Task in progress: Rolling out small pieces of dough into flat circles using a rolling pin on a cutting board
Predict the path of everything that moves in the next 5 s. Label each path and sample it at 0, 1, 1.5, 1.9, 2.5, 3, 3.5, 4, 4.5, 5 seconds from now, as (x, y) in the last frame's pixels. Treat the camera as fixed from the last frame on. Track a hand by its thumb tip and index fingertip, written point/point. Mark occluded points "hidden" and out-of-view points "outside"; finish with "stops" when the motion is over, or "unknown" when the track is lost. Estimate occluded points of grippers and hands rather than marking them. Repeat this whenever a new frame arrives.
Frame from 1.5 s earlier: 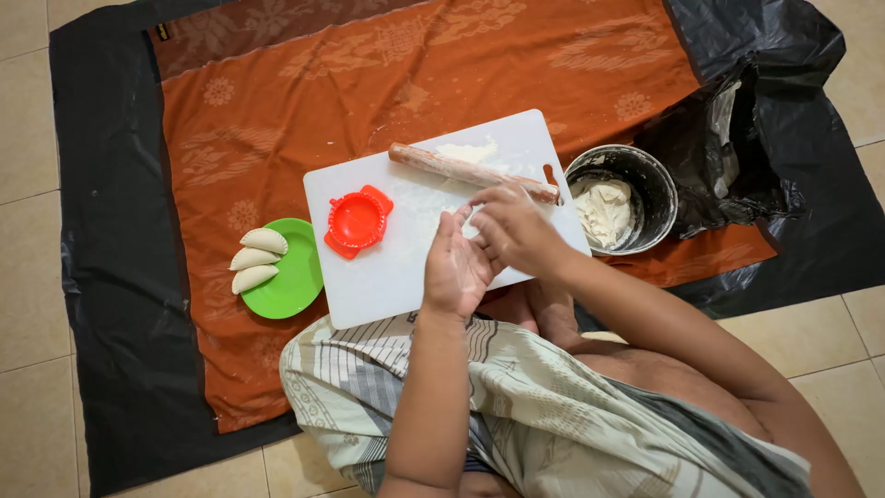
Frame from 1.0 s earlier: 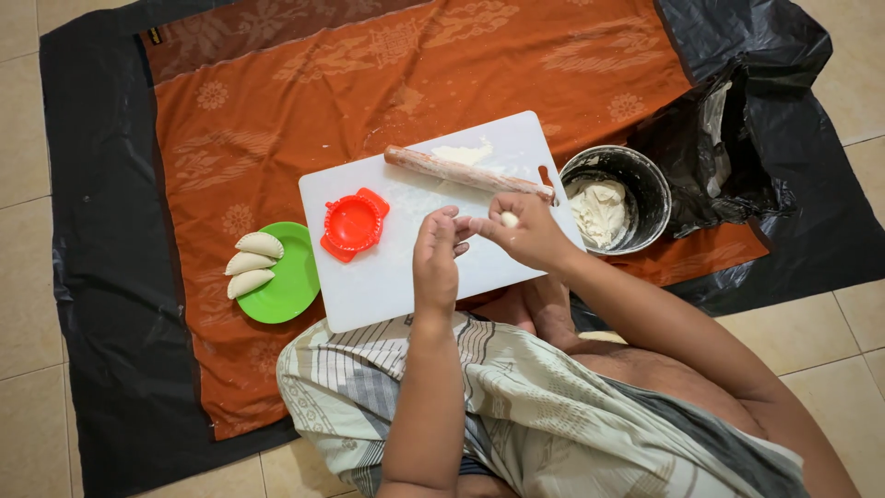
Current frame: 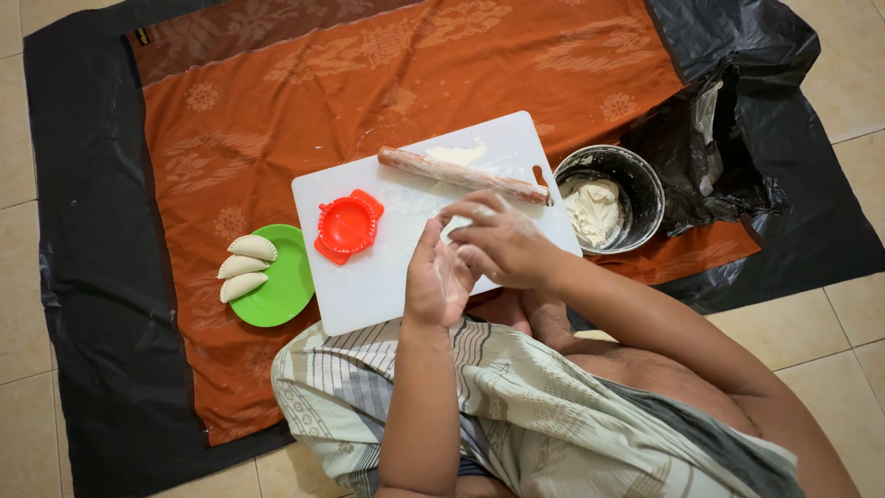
small white dough ball: (470, 246) (436, 236) (446, 257) (463, 244) (489, 222) (421, 255) (500, 239) (488, 229) (440, 252) (484, 235)
left hand: (434, 220)/(455, 213) (449, 225)/(431, 209) (423, 224)/(454, 227) (434, 228)/(446, 211) (470, 233)/(433, 205) (429, 226)/(442, 245) (447, 231)/(465, 213) (480, 237)/(461, 217) (410, 235)/(438, 232) (441, 231)/(441, 210)
right hand: (457, 252)/(452, 239) (475, 252)/(443, 200) (456, 259)/(442, 229) (469, 227)/(466, 228) (504, 196)/(474, 186) (476, 236)/(452, 203) (469, 231)/(484, 239) (489, 207)/(475, 190) (484, 219)/(454, 197) (477, 211)/(457, 212)

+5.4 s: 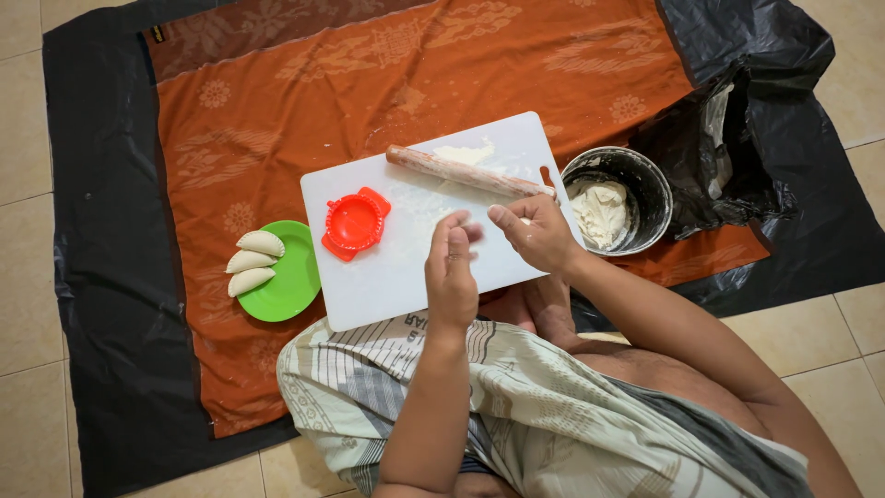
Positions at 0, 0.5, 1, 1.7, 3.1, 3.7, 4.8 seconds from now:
small white dough ball: (527, 223) (451, 232) (451, 257) (520, 229) (516, 220) (456, 243) (524, 225)
left hand: (454, 229)/(469, 215) (464, 221)/(455, 211) (432, 217)/(456, 235) (466, 226)/(468, 216) (434, 227)/(467, 213) (471, 228)/(464, 216) (398, 229)/(462, 208)
right hand: (489, 205)/(517, 245) (484, 240)/(454, 197) (467, 248)/(457, 231) (480, 233)/(497, 213) (480, 228)/(493, 205) (509, 222)/(461, 191) (494, 213)/(499, 210)

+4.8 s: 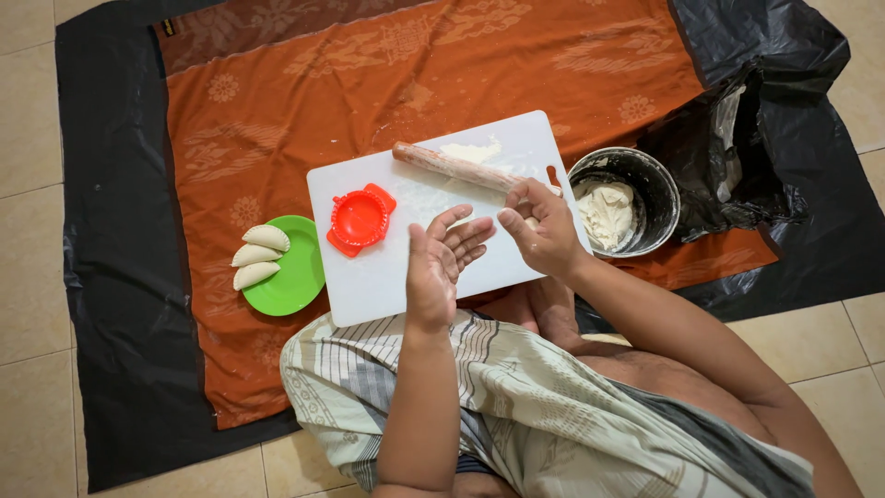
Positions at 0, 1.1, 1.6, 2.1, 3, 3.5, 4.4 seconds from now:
small white dough ball: (532, 224) (448, 258) (508, 237) (486, 233) (502, 231) (511, 229) (471, 254)
left hand: (407, 226)/(471, 206) (423, 223)/(459, 235) (455, 224)/(492, 225) (467, 224)/(466, 213) (436, 237)/(457, 211) (450, 236)/(469, 222) (442, 229)/(469, 232)
right hand: (502, 211)/(508, 209) (462, 259)/(454, 236) (480, 242)/(489, 233) (498, 208)/(482, 184) (482, 221)/(477, 230) (477, 227)/(481, 214) (473, 237)/(462, 218)

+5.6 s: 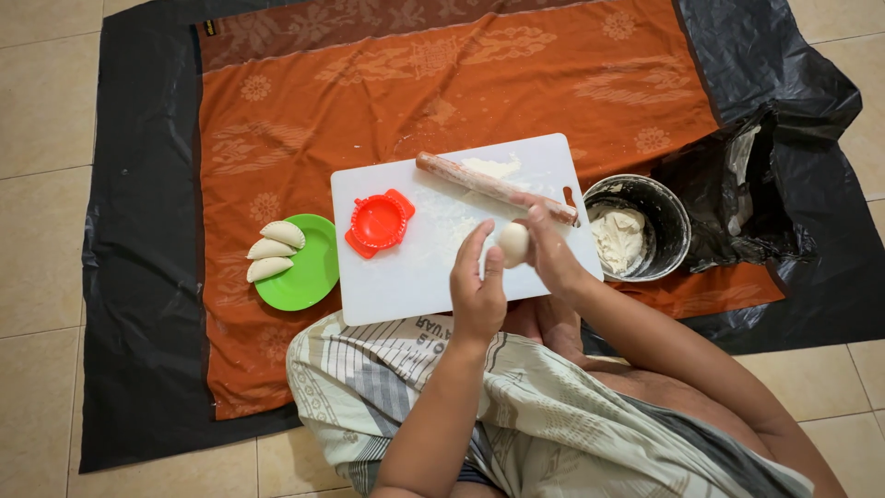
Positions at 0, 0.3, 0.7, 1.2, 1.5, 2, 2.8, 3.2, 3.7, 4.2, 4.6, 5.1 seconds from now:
small white dough ball: (512, 242) (474, 249) (464, 261) (505, 250) (528, 243) (465, 246) (505, 249) (524, 250) (473, 249) (422, 255) (480, 252) (530, 249)
left hand: (491, 246)/(492, 223) (482, 235)/(478, 227) (485, 233)/(485, 259) (446, 237)/(491, 217) (430, 237)/(471, 221) (449, 239)/(458, 212) (440, 226)/(461, 231) (429, 228)/(451, 221) (485, 233)/(469, 212) (379, 214)/(430, 231) (426, 227)/(462, 221) (466, 246)/(477, 236)
right hand: (540, 210)/(513, 196) (528, 237)/(486, 206) (503, 246)/(488, 228) (501, 236)/(504, 238) (492, 247)/(513, 247) (512, 240)/(482, 211) (489, 251)/(484, 247) (497, 258)/(509, 248) (517, 226)/(468, 193) (521, 270)/(511, 224) (462, 281)/(466, 269) (505, 237)/(518, 225)

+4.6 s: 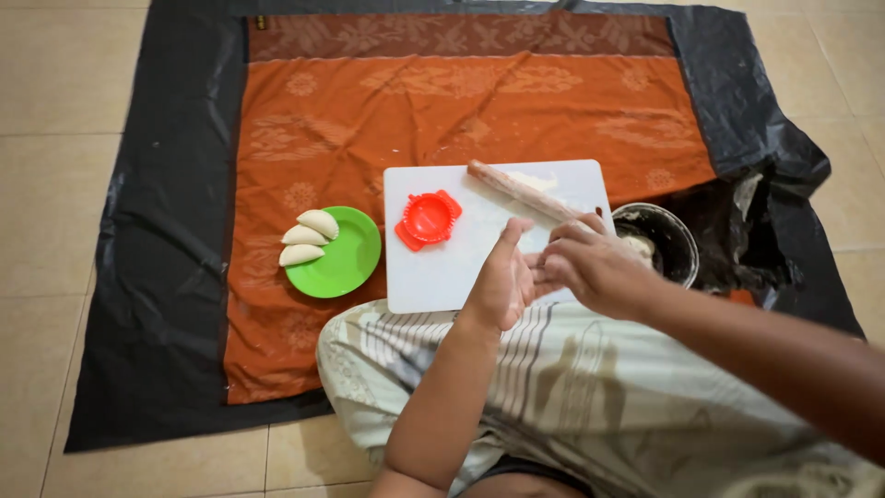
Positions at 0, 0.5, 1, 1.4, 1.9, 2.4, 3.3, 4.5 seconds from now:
small white dough ball: (549, 249) (578, 256) (570, 262) (565, 267) (558, 273) (568, 273) (566, 219) (567, 220)
floury wooden rolling pin: (534, 198) (534, 198) (534, 198) (534, 198) (534, 198) (534, 198) (477, 180) (475, 188)
left hand: (515, 218)/(535, 219) (532, 244)/(536, 238) (552, 250)/(542, 241) (507, 244)/(528, 254) (506, 270)/(488, 256) (430, 230)/(423, 219) (468, 236)/(456, 235) (468, 242)/(464, 248)
right hand: (547, 268)/(545, 260) (555, 243)/(566, 234) (592, 265)/(557, 243) (557, 284)/(536, 265) (527, 274)/(540, 276) (546, 266)/(554, 258) (565, 234)/(560, 210) (497, 227)/(514, 192)

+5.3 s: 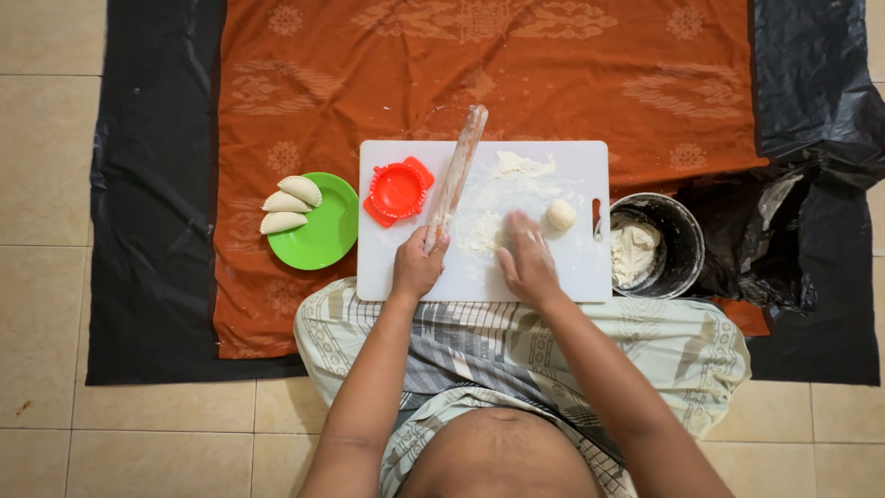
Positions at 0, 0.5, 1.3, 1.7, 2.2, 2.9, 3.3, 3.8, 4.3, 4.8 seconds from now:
small white dough ball: (560, 214) (560, 214) (560, 214) (560, 214) (549, 216) hidden hidden hidden hidden (489, 268)
floury wooden rolling pin: (455, 180) (454, 181) (448, 181) (448, 180) (448, 181) (447, 180) (448, 181) (441, 178) (445, 179) (489, 265)
left hand: (446, 236)/(444, 239) (445, 236)/(444, 241) (440, 235)/(441, 242) (440, 234)/(441, 245) (440, 236)/(440, 242) (440, 235)/(439, 240) (441, 237)/(440, 243) (436, 235)/(437, 242) (441, 237)/(439, 246) (449, 281)/(443, 259)
right hand: (499, 251)/(509, 214) (482, 286)/(490, 243) (467, 275)/(486, 233) (480, 290)/(486, 247) (545, 224)/(531, 211) (471, 220)/(493, 191) (531, 251)/(526, 245) (454, 284)/(447, 267) (472, 261)/(466, 242) (532, 251)/(542, 233)

